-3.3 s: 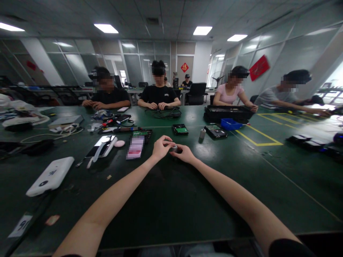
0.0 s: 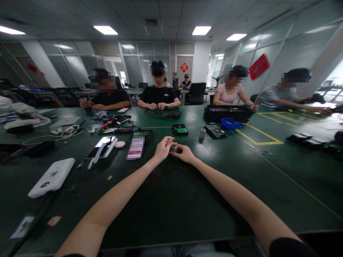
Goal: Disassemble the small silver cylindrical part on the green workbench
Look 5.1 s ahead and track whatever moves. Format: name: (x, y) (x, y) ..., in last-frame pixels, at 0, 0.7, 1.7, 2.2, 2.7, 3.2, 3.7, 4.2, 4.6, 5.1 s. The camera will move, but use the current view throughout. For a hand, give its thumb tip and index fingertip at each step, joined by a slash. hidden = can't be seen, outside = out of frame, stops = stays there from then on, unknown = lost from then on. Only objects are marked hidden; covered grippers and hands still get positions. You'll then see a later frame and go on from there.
left hand: (172, 139)/(174, 140) (173, 144)/(173, 140) (174, 146)/(175, 137) (169, 143)/(170, 137) (167, 151)/(165, 144) (172, 143)/(169, 139) (175, 145)/(173, 140) (176, 146)/(175, 141) (175, 145)/(174, 140) (174, 145)/(176, 143)

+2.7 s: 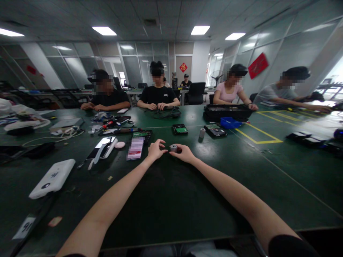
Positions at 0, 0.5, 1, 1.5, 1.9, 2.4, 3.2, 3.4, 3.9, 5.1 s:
left hand: (167, 151)/(165, 144) (172, 143)/(169, 139) (175, 145)/(173, 140) (176, 145)/(175, 141) (175, 145)/(174, 140) (174, 145)/(176, 143) (174, 143)/(172, 141) (171, 142)/(169, 140) (168, 149)/(167, 145) (174, 143)/(173, 141)

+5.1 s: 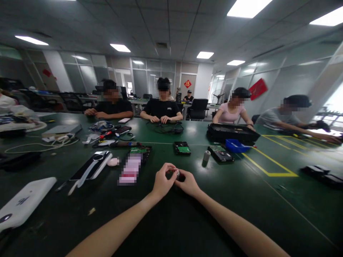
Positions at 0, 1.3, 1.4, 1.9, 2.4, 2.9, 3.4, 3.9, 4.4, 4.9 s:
small silver cylindrical part: (176, 174) (177, 170) (177, 168) (178, 167) (177, 168) (177, 167) (177, 165) (176, 166) (176, 170) (176, 170)
left hand: (177, 172)/(175, 168) (175, 165)/(174, 164) (175, 163)/(175, 161) (177, 164)/(177, 160) (176, 163)/(178, 162) (171, 161)/(173, 162) (169, 158)/(171, 157) (181, 170)/(176, 161) (179, 171)/(177, 166) (178, 172)/(177, 165)
right hand: (174, 180)/(171, 173) (174, 174)/(172, 171) (174, 171)/(173, 168) (177, 171)/(174, 165) (176, 170)/(174, 165) (174, 170)/(174, 163) (183, 158)/(179, 159) (173, 166)/(170, 165) (179, 160)/(176, 158) (177, 164)/(175, 161)

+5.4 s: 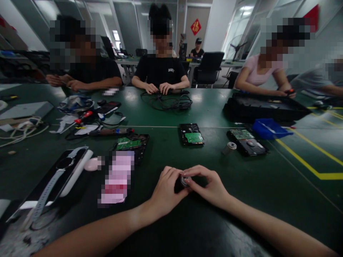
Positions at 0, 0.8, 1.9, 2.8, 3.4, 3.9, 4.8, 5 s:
right hand: (188, 182)/(184, 177) (189, 180)/(190, 176) (188, 176)/(189, 176) (185, 178)/(187, 176) (195, 168)/(197, 170) (191, 172)/(195, 174) (185, 180)/(188, 176) (185, 177)/(190, 174)

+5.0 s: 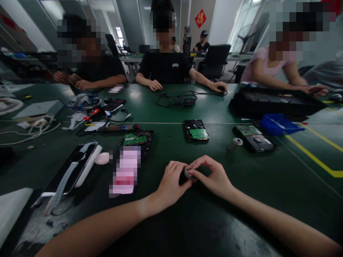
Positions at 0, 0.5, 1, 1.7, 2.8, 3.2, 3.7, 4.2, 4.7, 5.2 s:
small silver cylindrical part: (188, 173) (189, 174) (191, 175) (189, 177) (188, 183) (188, 182) (188, 183) (187, 186) (189, 186) (190, 186)
left hand: (193, 179)/(191, 170) (194, 180)/(189, 166) (195, 182)/(190, 172) (195, 182)/(191, 173) (192, 190)/(188, 182) (191, 190)/(188, 181) (192, 191)/(189, 181) (192, 191)/(190, 180) (190, 189)/(195, 176) (189, 181)/(193, 175)
right hand: (191, 170)/(195, 167) (198, 166)/(200, 161) (197, 169)/(201, 168) (195, 174)/(196, 177) (197, 182)/(203, 189) (197, 175)/(201, 179) (200, 177)/(204, 184) (196, 187)/(193, 196) (196, 186)/(192, 191) (195, 185)/(195, 184)

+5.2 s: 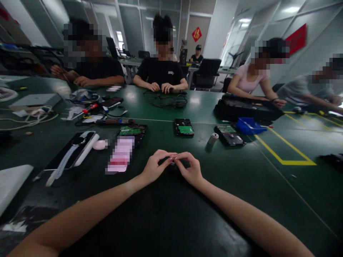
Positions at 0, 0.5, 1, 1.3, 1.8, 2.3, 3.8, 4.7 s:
left hand: (172, 159)/(176, 155) (174, 161)/(175, 159) (166, 154)/(166, 153) (165, 157)/(166, 154) (179, 159)/(180, 159) (175, 159)/(176, 159) (168, 151)/(171, 148) (174, 158)/(177, 158)
right hand: (176, 161)/(176, 160) (176, 161)/(171, 155) (168, 170)/(170, 159) stops

